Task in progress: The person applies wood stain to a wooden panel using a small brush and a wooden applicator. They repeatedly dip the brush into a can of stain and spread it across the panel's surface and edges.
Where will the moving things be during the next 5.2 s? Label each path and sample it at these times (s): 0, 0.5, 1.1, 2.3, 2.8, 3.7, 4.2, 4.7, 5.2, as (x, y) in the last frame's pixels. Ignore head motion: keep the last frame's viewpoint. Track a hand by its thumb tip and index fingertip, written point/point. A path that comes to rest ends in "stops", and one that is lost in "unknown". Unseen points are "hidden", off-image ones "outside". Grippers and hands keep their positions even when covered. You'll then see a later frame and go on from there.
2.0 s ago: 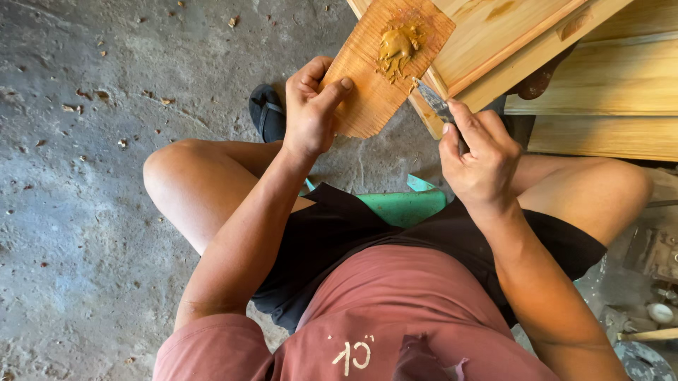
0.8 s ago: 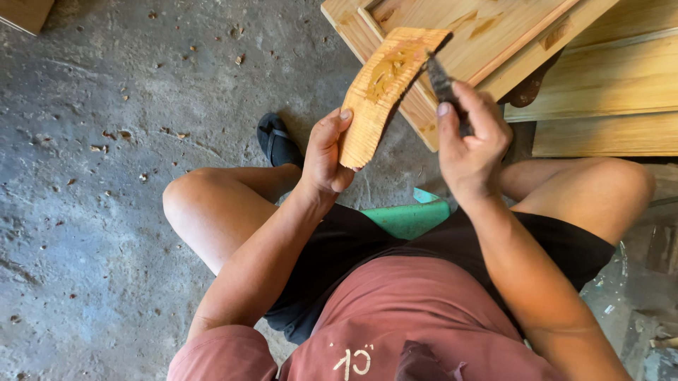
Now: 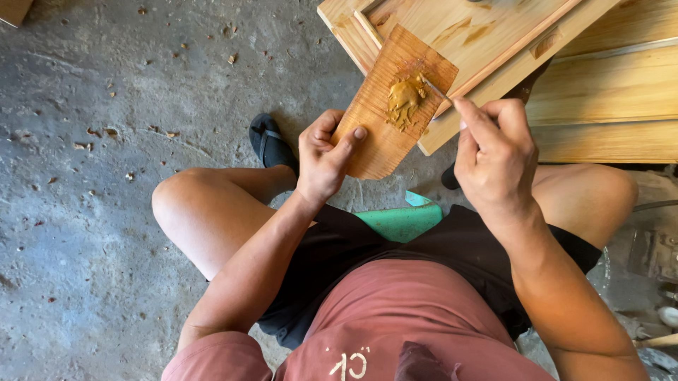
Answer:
thin wood scrap with putty: (394, 102) (385, 90) (375, 74) hidden hidden hidden hidden hidden hidden
dark pointed knife: (445, 97) (429, 83) (422, 79) hidden hidden hidden hidden hidden hidden
flat metal putty blade: hidden hidden hidden hidden hidden hidden (468, 176) (548, 182) outside
left hand: (359, 132)/(358, 126) (346, 113)/(354, 112) (335, 101)/(350, 91) (523, 186)/(531, 175) (545, 199)/(551, 191) (527, 160)/(535, 154) (511, 127)/(523, 107) outside (421, 0)/outside
right hand: (464, 124)/(460, 105) (431, 112)/(436, 81) (435, 105)/(435, 106) unknown

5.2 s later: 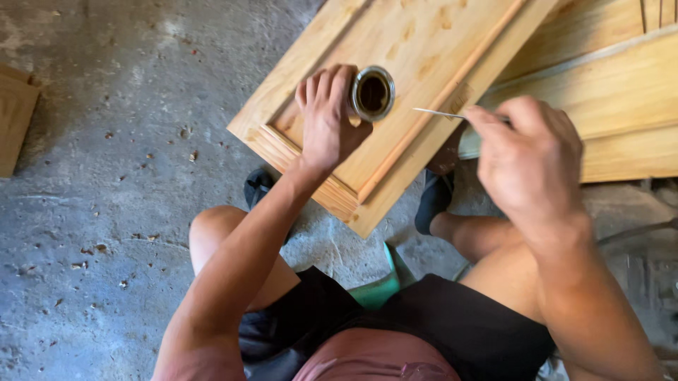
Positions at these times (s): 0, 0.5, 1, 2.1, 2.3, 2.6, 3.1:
flat metal putty blade: (456, 115) (431, 102) (476, 42) (462, 29) (464, 32) (460, 37) (463, 38)
small yellow tin can: (367, 95) (386, 109) (374, 100) stops
left hand: (363, 118)/(353, 68) (376, 133)/(378, 78) (375, 125)/(359, 77) stops
right hand: (485, 124)/(471, 111) (452, 102)/(446, 101) (490, 62)/(482, 47) (479, 47)/(473, 26) (473, 46)/(465, 33) (474, 56)/(464, 42) (469, 62)/(461, 51)

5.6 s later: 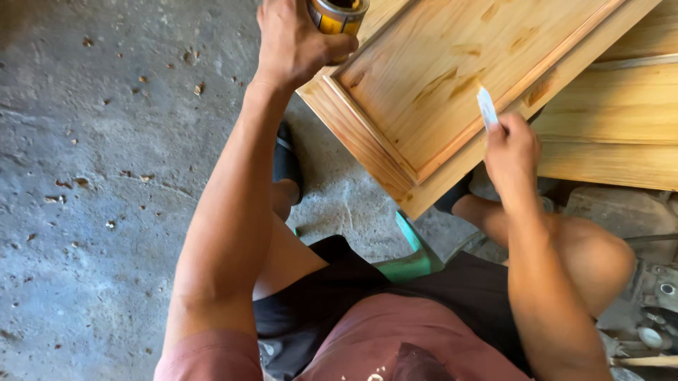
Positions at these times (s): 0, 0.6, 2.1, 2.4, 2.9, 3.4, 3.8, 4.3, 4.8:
flat metal putty blade: (487, 110) (507, 141) (410, 3) (405, 4) (394, 0) outside hidden hidden hidden
small yellow tin can: hidden (333, 112) (346, 26) stops
framed wooden cabinet door: (471, 53) (469, 67) (477, 61) stops
right hand: (492, 123)/(493, 126) (506, 152)/(499, 157) (401, 41)/(407, 20) (396, 47)/(402, 28) (396, 33)/(404, 11) (397, 22)/(404, 0) (395, 9)/outside (402, 7)/outside outside

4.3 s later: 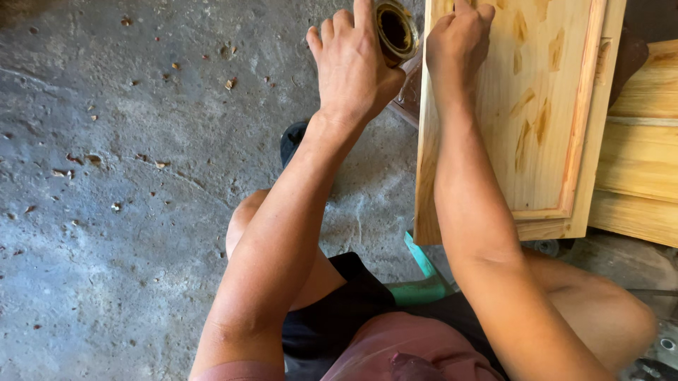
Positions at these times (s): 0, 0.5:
right hand: (449, 20)/outside (433, 6)/(432, 0)

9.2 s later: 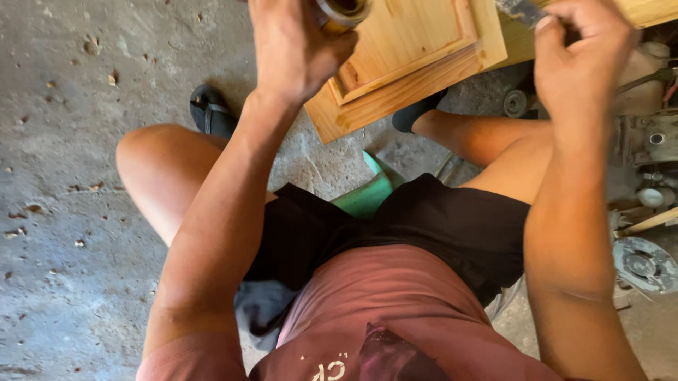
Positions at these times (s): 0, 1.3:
flat metal putty blade: (523, 12) (396, 104)
right hand: (548, 33)/(542, 34) (414, 114)/(413, 118)

